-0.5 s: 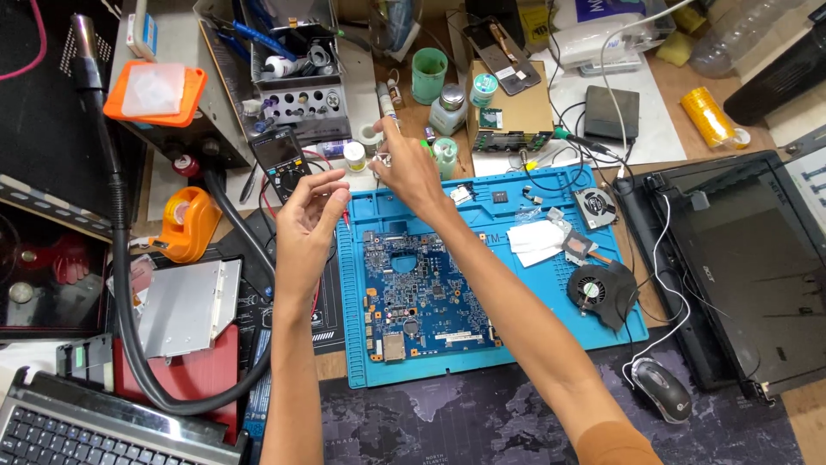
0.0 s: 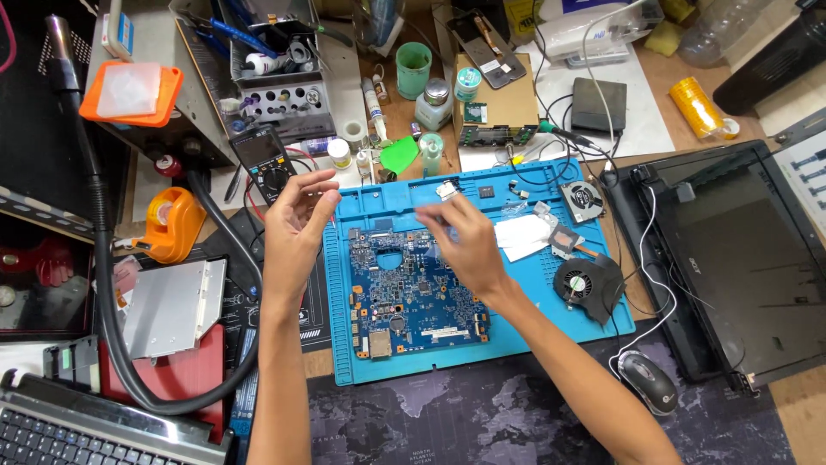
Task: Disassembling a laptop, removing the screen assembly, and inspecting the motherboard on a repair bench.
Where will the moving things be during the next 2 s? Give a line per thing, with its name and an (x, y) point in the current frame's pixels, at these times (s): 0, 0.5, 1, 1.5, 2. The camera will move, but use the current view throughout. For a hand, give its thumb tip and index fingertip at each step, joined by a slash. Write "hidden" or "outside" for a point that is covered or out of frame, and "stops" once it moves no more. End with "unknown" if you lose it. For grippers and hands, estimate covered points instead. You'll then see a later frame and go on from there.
left hand: (337, 193)/(334, 170) (356, 196)/(354, 174) (361, 198)/(360, 174) (359, 197)/(358, 174) (259, 185)/(269, 201)
right hand: (419, 218)/(417, 213) (475, 240)/(469, 241) (461, 246)/(461, 241) (464, 245)/(465, 245) (465, 245)/(470, 257)

